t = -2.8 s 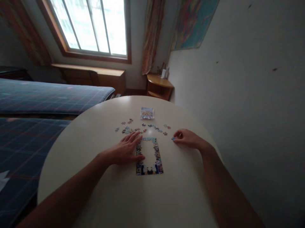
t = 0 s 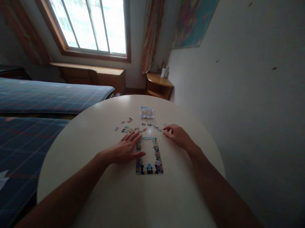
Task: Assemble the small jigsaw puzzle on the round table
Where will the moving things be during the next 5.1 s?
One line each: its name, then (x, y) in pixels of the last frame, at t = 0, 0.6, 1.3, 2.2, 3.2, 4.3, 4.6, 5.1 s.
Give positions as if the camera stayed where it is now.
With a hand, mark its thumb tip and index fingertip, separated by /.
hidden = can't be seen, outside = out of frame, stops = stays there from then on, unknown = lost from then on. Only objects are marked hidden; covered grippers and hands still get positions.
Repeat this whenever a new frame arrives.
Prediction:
dark blue and white puzzle piece: (143, 124) (143, 124) (143, 124) (143, 124) (143, 124) (151, 158) (152, 160) (153, 160)
left hand: (145, 154)/(142, 136) (137, 143)/(134, 129) (119, 131)/(119, 126) (121, 131)/(123, 127) (137, 137)/(139, 131) (145, 169)/(150, 140) stops
right hand: (164, 133)/(163, 131) (169, 131)/(166, 128) (170, 130)/(169, 125) (164, 129)/(162, 127) (144, 126)/(144, 124) (154, 160)/(150, 161) (156, 161)/(151, 162) (156, 161)/(152, 161)

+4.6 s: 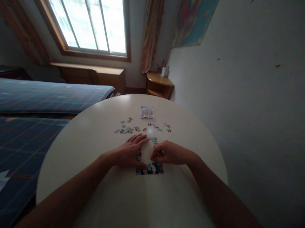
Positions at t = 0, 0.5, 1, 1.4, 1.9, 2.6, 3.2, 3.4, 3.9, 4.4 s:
right hand: (156, 161)/(152, 162) (157, 161)/(152, 161) (156, 161)/(153, 161) (156, 161)/(153, 161) (157, 161)/(154, 161) (156, 162)/(154, 161) (158, 143)/(157, 142) (166, 131)/(164, 125) (163, 129)/(161, 127) (150, 125)/(151, 123)

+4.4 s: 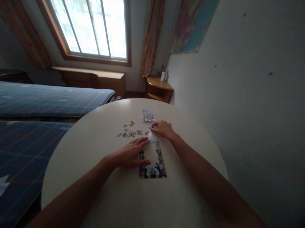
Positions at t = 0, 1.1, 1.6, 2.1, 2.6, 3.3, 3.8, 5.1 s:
dark blue and white puzzle piece: (151, 128) (150, 129) (149, 141) (150, 144) (150, 150) (150, 151) (149, 163) (147, 165)
left hand: (150, 163)/(150, 141) (149, 158)/(150, 139) (149, 141)/(149, 141) (150, 143)/(149, 143) (151, 147)/(148, 146) (149, 154)/(150, 149) (142, 166)/(148, 144) (142, 175)/(148, 144)
right hand: (152, 129)/(153, 127) (150, 129)/(151, 128) (149, 142)/(148, 139) (151, 144)/(151, 143) (151, 156)/(150, 147) (151, 148)/(150, 146) (149, 162)/(148, 154) (147, 166)/(141, 155)

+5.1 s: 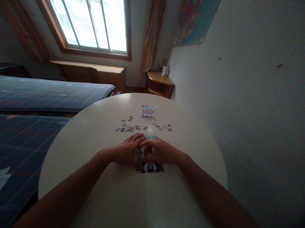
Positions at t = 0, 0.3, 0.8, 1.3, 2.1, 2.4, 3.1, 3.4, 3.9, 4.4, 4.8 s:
left hand: (140, 169)/(147, 139) (140, 169)/(147, 139) (140, 169)/(147, 139) (125, 131)/(124, 126) (119, 130)/(123, 126) (127, 131)/(127, 128) (127, 132)/(127, 130) (125, 132)/(126, 130) (126, 133)/(127, 131) (123, 131)/(124, 130) (120, 132)/(120, 130)
right hand: (145, 161)/(139, 150) (145, 161)/(139, 152) (146, 159)/(140, 153) (167, 130)/(167, 126) (161, 130)/(158, 127) stops

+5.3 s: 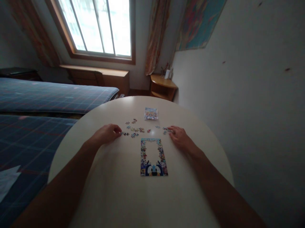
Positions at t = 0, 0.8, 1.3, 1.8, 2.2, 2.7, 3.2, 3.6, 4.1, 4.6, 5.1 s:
pale multicolored puzzle piece: (123, 133) (124, 131) (128, 130) (147, 134) (155, 136) (164, 135) (167, 139) stops
left hand: (120, 134)/(120, 133) (123, 132)/(122, 132) (128, 129)/(128, 131) (147, 137)/(144, 139) (141, 135)/(142, 134) (128, 134)/(129, 131) (123, 134)/(125, 131) (123, 136)/(124, 132) (127, 135)/(126, 132) stops
right hand: (170, 133)/(166, 129) (169, 134)/(164, 132) (169, 134)/(164, 132) (150, 142)/(149, 133) (156, 137)/(154, 133) (166, 137)/(164, 133) (173, 134)/(172, 132) (176, 133)/(174, 133) (174, 134)/(174, 133) (174, 133)/(173, 132) (174, 132)/(171, 132)

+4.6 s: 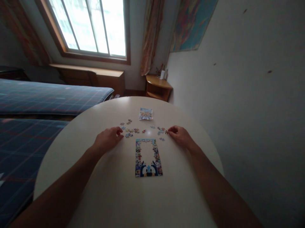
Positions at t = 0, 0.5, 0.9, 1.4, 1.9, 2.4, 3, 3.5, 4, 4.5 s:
left hand: (121, 135)/(121, 133) (121, 135)/(122, 133) (122, 134)/(122, 133) (128, 135)/(128, 136) (127, 135)/(127, 134) (121, 134)/(121, 131) (127, 136)/(128, 135) (121, 132)/(122, 132) (119, 129)/(122, 128) (118, 128)/(120, 129)

